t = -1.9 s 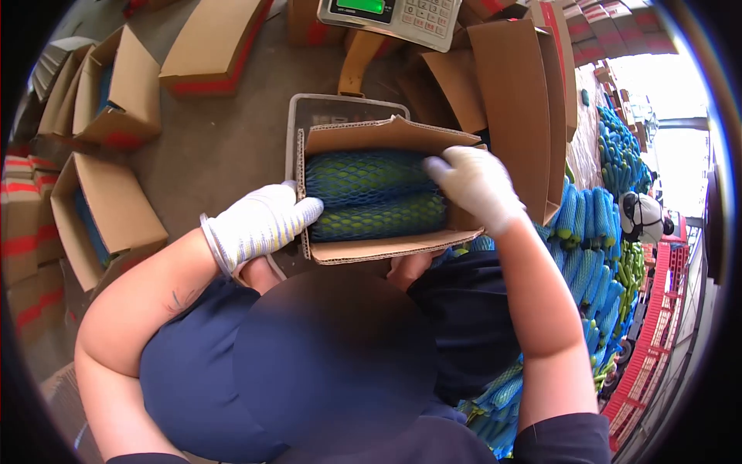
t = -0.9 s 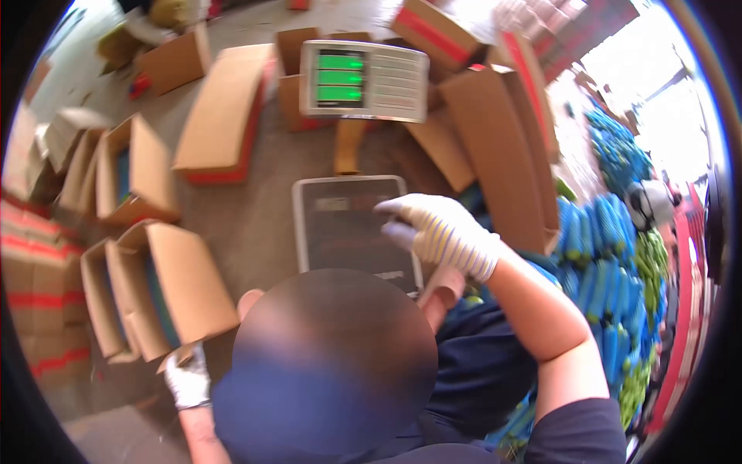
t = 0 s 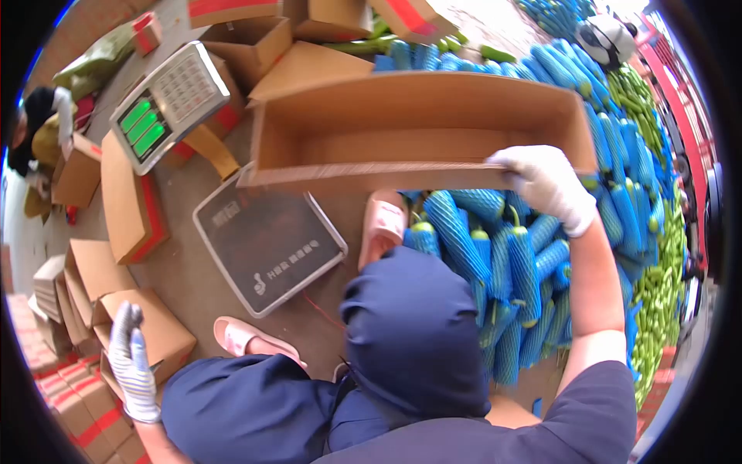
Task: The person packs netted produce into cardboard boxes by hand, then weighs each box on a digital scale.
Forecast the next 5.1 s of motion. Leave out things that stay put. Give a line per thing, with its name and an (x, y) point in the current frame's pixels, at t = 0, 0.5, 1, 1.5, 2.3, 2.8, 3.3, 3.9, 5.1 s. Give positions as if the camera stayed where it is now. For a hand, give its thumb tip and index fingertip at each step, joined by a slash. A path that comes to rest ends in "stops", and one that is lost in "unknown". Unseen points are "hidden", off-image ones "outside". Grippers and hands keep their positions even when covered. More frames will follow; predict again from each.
long cardboard box: (417, 133) (280, 208) (278, 235) (268, 254) (294, 229) (277, 237) (267, 241) (276, 221) (276, 221)
green gourd in blue net: (456, 235) (456, 235) (476, 196) (219, 270) (231, 275) stops
green gourd in blue net: (524, 273) (524, 273) hidden hidden (522, 263) (476, 142) (314, 225) stops
left hand: (136, 331)/(127, 305) (246, 286)/(251, 259) (250, 312)/(256, 287) (261, 303)/(270, 288) (275, 283)/(269, 257) (283, 314)/(273, 277) (256, 294)/(266, 273) (277, 294)/(273, 262) (200, 284)/(190, 249)
right hand: (507, 176)/(494, 165) (459, 205)/(473, 173) (513, 271)/(494, 211) (242, 271)/(218, 252) (512, 267)/(532, 250) (434, 237)/(421, 187) (300, 202)/(298, 179) (417, 275)/(449, 242) (510, 257)/(493, 228)

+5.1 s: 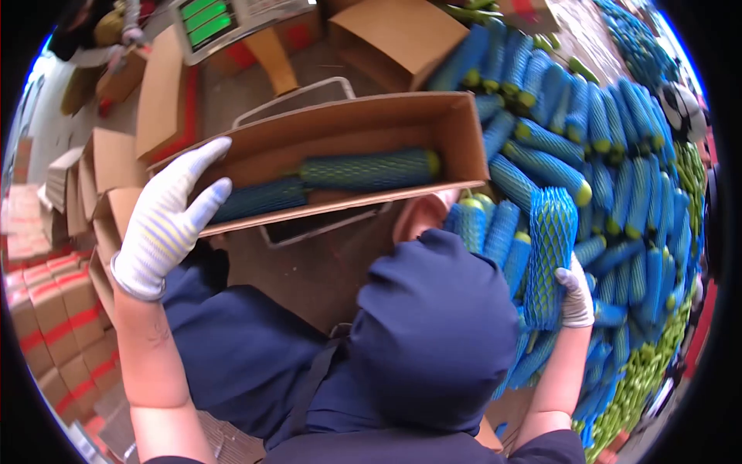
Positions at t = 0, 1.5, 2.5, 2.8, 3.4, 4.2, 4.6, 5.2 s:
long cardboard box: (325, 160) (325, 160) (325, 160) (307, 154) (305, 156) (305, 156) (305, 156) (310, 151)
green gourd in blue net: (548, 258) (248, 165) stops
green gourd in blue net: (517, 264) (506, 276) (604, 184) (280, 123) (315, 157) (345, 158) (354, 119) (350, 142)
left hand: (223, 188)/(224, 144) (269, 227)/(267, 168) (267, 238)/(269, 178) (270, 245)/(271, 192) (247, 210)/(245, 162) (251, 246)/(244, 203) (291, 197)/(286, 138) (188, 222)/(180, 175)
right hand: (560, 271)/(548, 236) (504, 266)/(510, 259) (644, 211)/(615, 136) (314, 157)/(287, 99) (379, 103)/(373, 81) (337, 182)/(318, 154) (362, 89)/(382, 79) (465, 144)/(478, 140)

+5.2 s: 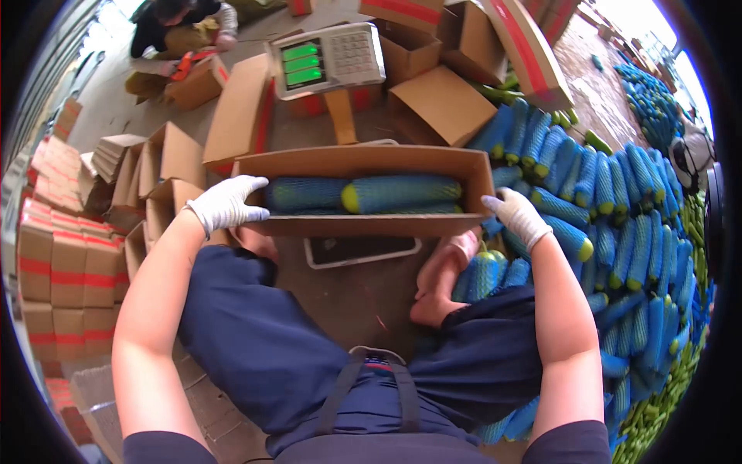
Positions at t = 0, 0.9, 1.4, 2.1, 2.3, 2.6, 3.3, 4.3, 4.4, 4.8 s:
long cardboard box: (365, 191) (244, 265) (222, 359) (197, 388) (234, 380) (213, 391) (200, 266) (200, 266) (200, 266) hidden
long cardboard box with red tape: (240, 110) (240, 110) (240, 110) (240, 110) (240, 110) (240, 110) (242, 115) (216, 86) (327, 96) (395, 196)
left hand: (265, 216)/(264, 181) (221, 360)/(217, 352) (250, 425)/(245, 424) (255, 396)/(238, 384) (276, 348)/(272, 344) (225, 353)/(222, 355) (224, 158)/(200, 153) (171, 247)/(165, 224) (199, 245)/(199, 223) (275, 251)/(271, 244)
right hand: (483, 199)/(494, 199) (329, 170)/(333, 161) (269, 282)/(266, 271) (355, 187)/(352, 177) (373, 199)/(369, 180) (363, 196)/(362, 174) (353, 222)/(349, 196) (517, 202)/(526, 153) (583, 238)/(590, 207) (507, 334)/(519, 321)

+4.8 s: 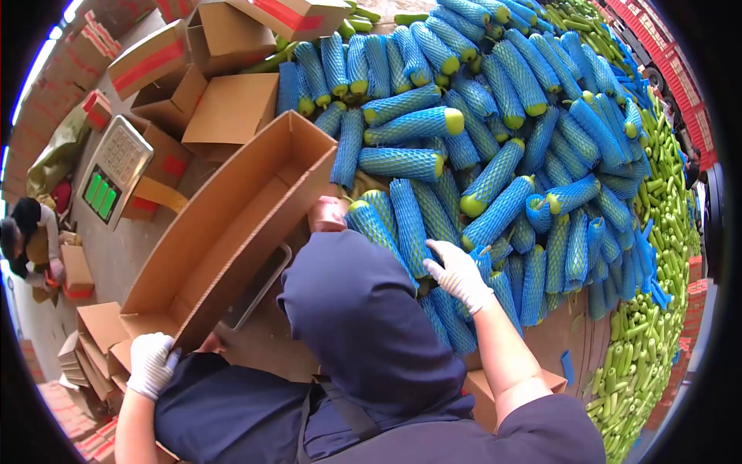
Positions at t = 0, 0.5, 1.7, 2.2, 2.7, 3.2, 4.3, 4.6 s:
long cardboard box with red tape: (232, 232) (223, 247) (244, 227) (244, 227) (244, 227) (244, 227) (232, 258) (241, 261)
green gourd in blue net: (415, 125) (399, 124) (193, 268) (224, 283) hidden hidden (199, 301) (199, 301)
green gourd in blue net: (402, 104) (402, 104) (395, 104) (405, 104) (227, 169) (245, 194) (264, 223) (269, 230)
green gourd in blue net: (348, 148) (348, 148) (348, 148) (348, 148) (347, 150) (346, 152) (240, 226) (229, 240)
left hand: (180, 355)/(172, 353) (158, 360)/(155, 338) (197, 282)/(187, 249) (222, 290)/(212, 263) (261, 207)/(250, 146) (228, 223)/(220, 185) (210, 310)/(207, 286) (206, 317)/(210, 290)
right hand: (425, 264)/(429, 242) (432, 125)/(423, 102) (378, 112)/(373, 99) (404, 116)/(391, 91) (253, 118)/(246, 104) (329, 115)/(340, 105) (259, 212)/(228, 175) (243, 213)/(226, 203)

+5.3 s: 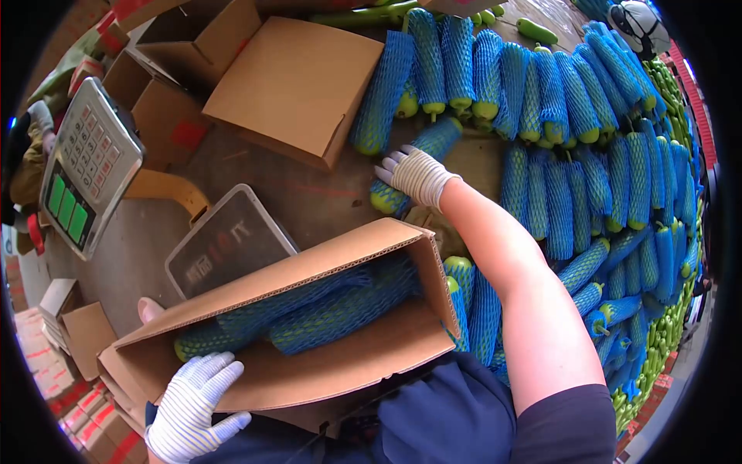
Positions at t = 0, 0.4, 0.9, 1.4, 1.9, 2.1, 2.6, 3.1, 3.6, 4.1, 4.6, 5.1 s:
long cardboard box with red tape: (290, 325) (259, 310) stops
green gourd in blue net: (416, 165) (518, 121) (142, 433) (171, 352) (194, 356) (194, 356) (206, 346) (194, 359) (85, 403) (98, 432) (119, 444) (131, 447)
green gourd in blue net: (383, 93) (383, 93) (383, 93) (383, 93) (383, 93) (383, 93) (383, 93) (383, 93) (382, 91) (509, 142) (191, 417) (177, 459)
left hand: (249, 425)/(234, 371) (225, 424)/(211, 385) (75, 380)/(70, 351) (76, 388)/(63, 362) (103, 368)/(86, 343) (122, 374)/(99, 350) (210, 361)/(203, 323) (191, 387)/(167, 350) (72, 381)/(82, 345) (85, 429)/(76, 380) unknown
right hand: (408, 187)/(384, 168) (519, 150)/(523, 133) outside/(116, 417) (171, 373)/(146, 340) (314, 357)/(329, 293) (419, 333)/(442, 260) (539, 302)/(532, 234) (467, 219)/(467, 203) (357, 123)/(383, 119) (556, 257)/(485, 188) (236, 426)/(221, 373) outside/(211, 460)

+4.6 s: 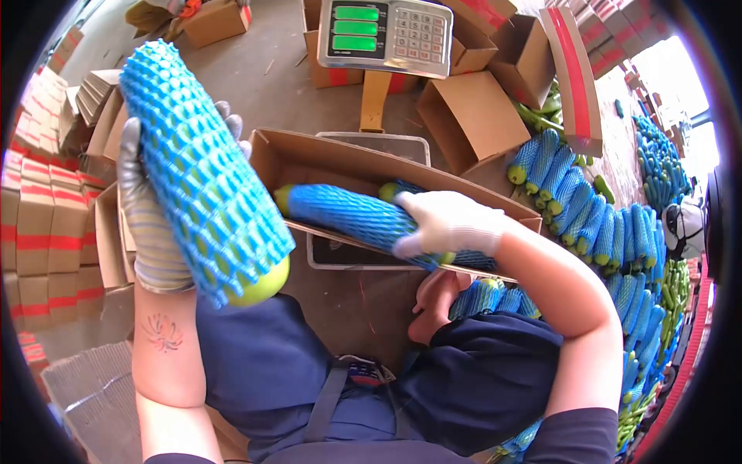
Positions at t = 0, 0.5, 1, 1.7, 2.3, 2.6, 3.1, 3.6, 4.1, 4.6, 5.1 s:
green gourd in blue net: (206, 174) (255, 184) (533, 257) (632, 298) (510, 369) (493, 340) (487, 340) stops
green gourd in blue net: (359, 218) (349, 228) (349, 228) (379, 222) (385, 226) (358, 154) (247, 204) (274, 257) (194, 308) (146, 256) (135, 246)
green gourd in blue net: hidden hidden hidden hidden hidden (510, 418) (510, 418) (505, 422) (482, 421) (492, 427) (491, 423)
left hand: (129, 121)/(200, 96) (196, 136)/(246, 125) (364, 279)/(372, 219) (389, 250)/(393, 225) (363, 232)/(387, 198) (362, 160)/(369, 126) (225, 172)/(292, 125) (311, 215)/(346, 187) (232, 254)/(267, 248) (164, 214)/(169, 199) (153, 216)/(153, 183)
right hand: (399, 248)/(404, 210) (415, 308)/(413, 241) (555, 276)/(514, 262) (655, 321)/(623, 274) (515, 380)/(513, 366) (497, 359)/(514, 345) (527, 376)/(524, 378) (484, 406)/(496, 400) (463, 421)/(486, 416) (484, 421)/(497, 416) (489, 386)/(502, 385)

